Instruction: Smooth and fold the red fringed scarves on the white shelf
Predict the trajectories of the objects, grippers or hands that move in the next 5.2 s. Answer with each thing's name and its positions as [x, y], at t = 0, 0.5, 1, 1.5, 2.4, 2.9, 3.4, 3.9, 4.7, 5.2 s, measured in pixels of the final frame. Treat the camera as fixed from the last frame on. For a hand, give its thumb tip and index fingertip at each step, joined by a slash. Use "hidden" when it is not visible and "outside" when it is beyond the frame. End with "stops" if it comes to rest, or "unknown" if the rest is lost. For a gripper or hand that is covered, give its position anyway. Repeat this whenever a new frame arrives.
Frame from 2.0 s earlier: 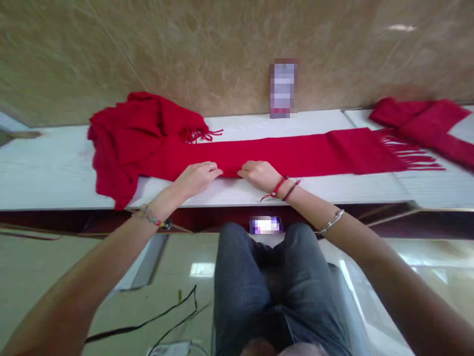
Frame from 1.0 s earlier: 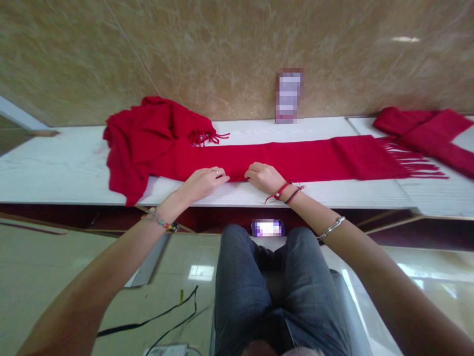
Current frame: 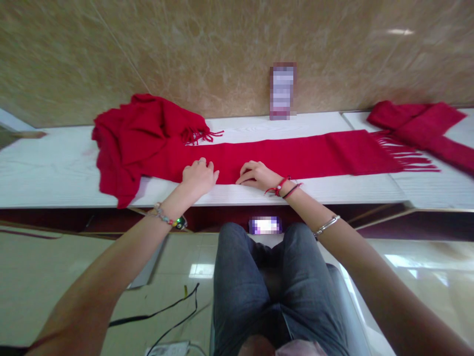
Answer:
left hand: [217, 171]/[211, 165] [222, 161]/[217, 151] [220, 155]/[215, 146] [219, 155]/[216, 146] unknown
right hand: [240, 183]/[235, 185] [243, 183]/[237, 186] [242, 182]/[237, 184] [228, 156]/[225, 146] [284, 143]/[289, 132] [232, 155]/[231, 146] [310, 140]/[316, 131] [314, 144]/[318, 136] [274, 172]/[274, 156] [286, 167]/[284, 154]

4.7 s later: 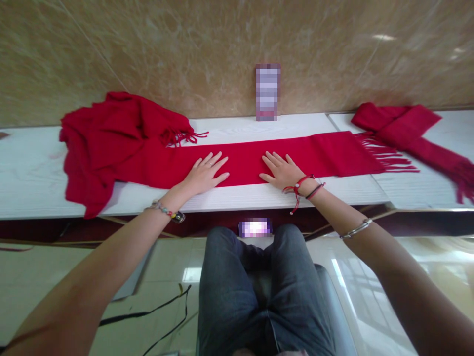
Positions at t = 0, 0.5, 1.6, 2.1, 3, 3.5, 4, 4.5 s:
left hand: [226, 173]/[226, 158] [227, 172]/[228, 158] [249, 153]/[247, 143] unknown
right hand: [260, 175]/[261, 158] [272, 169]/[270, 156] [280, 162]/[279, 147] [280, 162]/[280, 150] [263, 172]/[260, 157] [259, 181]/[253, 172] [245, 183]/[242, 184] [245, 179]/[245, 183]

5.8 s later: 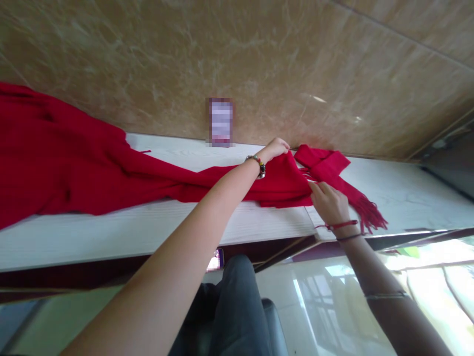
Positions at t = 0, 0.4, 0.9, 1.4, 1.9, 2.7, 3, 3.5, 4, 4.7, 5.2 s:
long red fringed scarf: [209, 182] [213, 179] [213, 178] [210, 178] [208, 179] [209, 192] [203, 185] [200, 189] [197, 195] stops
left hand: [286, 154]/[291, 153] [296, 147]/[303, 141] [290, 162]/[293, 157] [266, 187]/[275, 187] [258, 180]/[264, 183] [258, 208]/[271, 206] [241, 200]/[255, 191] [138, 201]/[153, 187] [177, 185]/[184, 171] [194, 187]/[200, 173] [223, 177]/[220, 177]
right hand: [315, 189]/[309, 188] [325, 191]/[316, 184] [319, 197]/[309, 190] [317, 198]/[307, 188] [319, 195]/[310, 184] [322, 194]/[312, 185] [311, 199]/[309, 177] [297, 212]/[294, 193] [279, 193]/[277, 182] [228, 211]/[226, 197] [223, 213]/[219, 213]

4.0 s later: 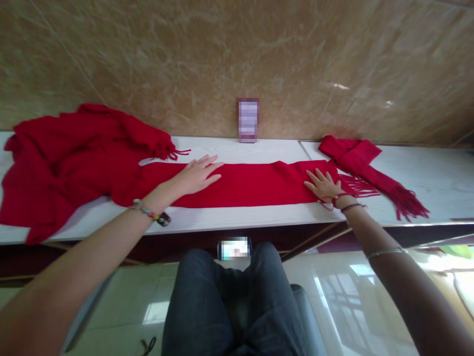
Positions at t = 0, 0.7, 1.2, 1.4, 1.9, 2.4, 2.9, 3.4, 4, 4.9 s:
long red fringed scarf: [231, 185] [229, 188] [230, 188] [230, 186] [235, 179] [258, 185] [247, 182] [236, 179] [231, 181] [232, 183]
left hand: [217, 176]/[220, 165] [229, 178]/[232, 166] [252, 169]/[249, 169] [245, 166]/[247, 167] [252, 153]/[257, 149] [320, 124]/[326, 118] [321, 160]/[325, 161] [317, 165]/[317, 162] [299, 166]/[302, 156] [294, 170]/[299, 163]
right hand: [305, 183]/[302, 173] [260, 198]/[256, 187] [257, 199]/[252, 200] [256, 200]/[257, 206] [263, 189]/[262, 195] [371, 163]/[361, 165] [359, 193]/[348, 191] [336, 176]/[329, 169] [312, 167]/[310, 157] [308, 161]/[309, 154]

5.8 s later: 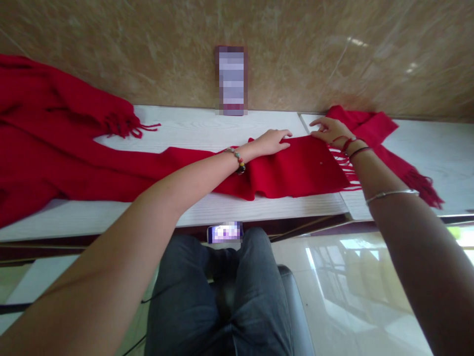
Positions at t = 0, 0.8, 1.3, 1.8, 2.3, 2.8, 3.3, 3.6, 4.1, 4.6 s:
left hand: [287, 146]/[291, 137] [287, 145]/[293, 136] [322, 142]/[323, 137] [320, 142]/[320, 145] [308, 177]/[308, 158] [299, 182]/[301, 161] stops
right hand: [311, 135]/[306, 128] [324, 156]/[326, 143] [325, 159]/[328, 146] [340, 177]/[338, 167] [340, 182]/[332, 172] [316, 159]/[312, 147] [326, 155]/[329, 146] [338, 154]/[336, 149] [319, 157]/[314, 146] [300, 154]/[298, 141]

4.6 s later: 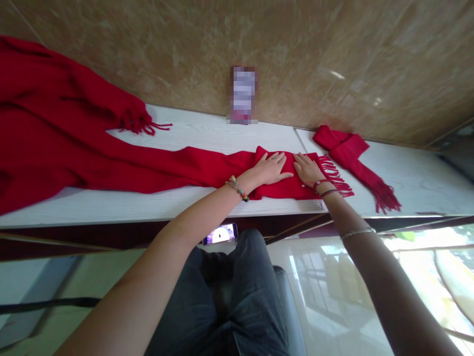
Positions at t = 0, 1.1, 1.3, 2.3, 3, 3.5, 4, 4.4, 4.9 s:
long red fringed scarf: [226, 169] [217, 172] [216, 171] [223, 158] [226, 161] stops
left hand: [291, 173]/[286, 157] [223, 149]/[229, 151] [209, 148]/[213, 146] [221, 153]/[226, 147] [225, 163]/[233, 151] [219, 158]/[230, 149] [229, 171]/[234, 162] [228, 159]/[230, 161] [227, 165]/[232, 160]
right hand: [297, 162]/[295, 151] [244, 160]/[237, 153] [240, 167]/[234, 162] [244, 157]/[237, 151] [253, 163]/[245, 154] [249, 175]/[239, 151] [251, 166]/[240, 162] [243, 178]/[237, 163] [245, 168]/[238, 165]

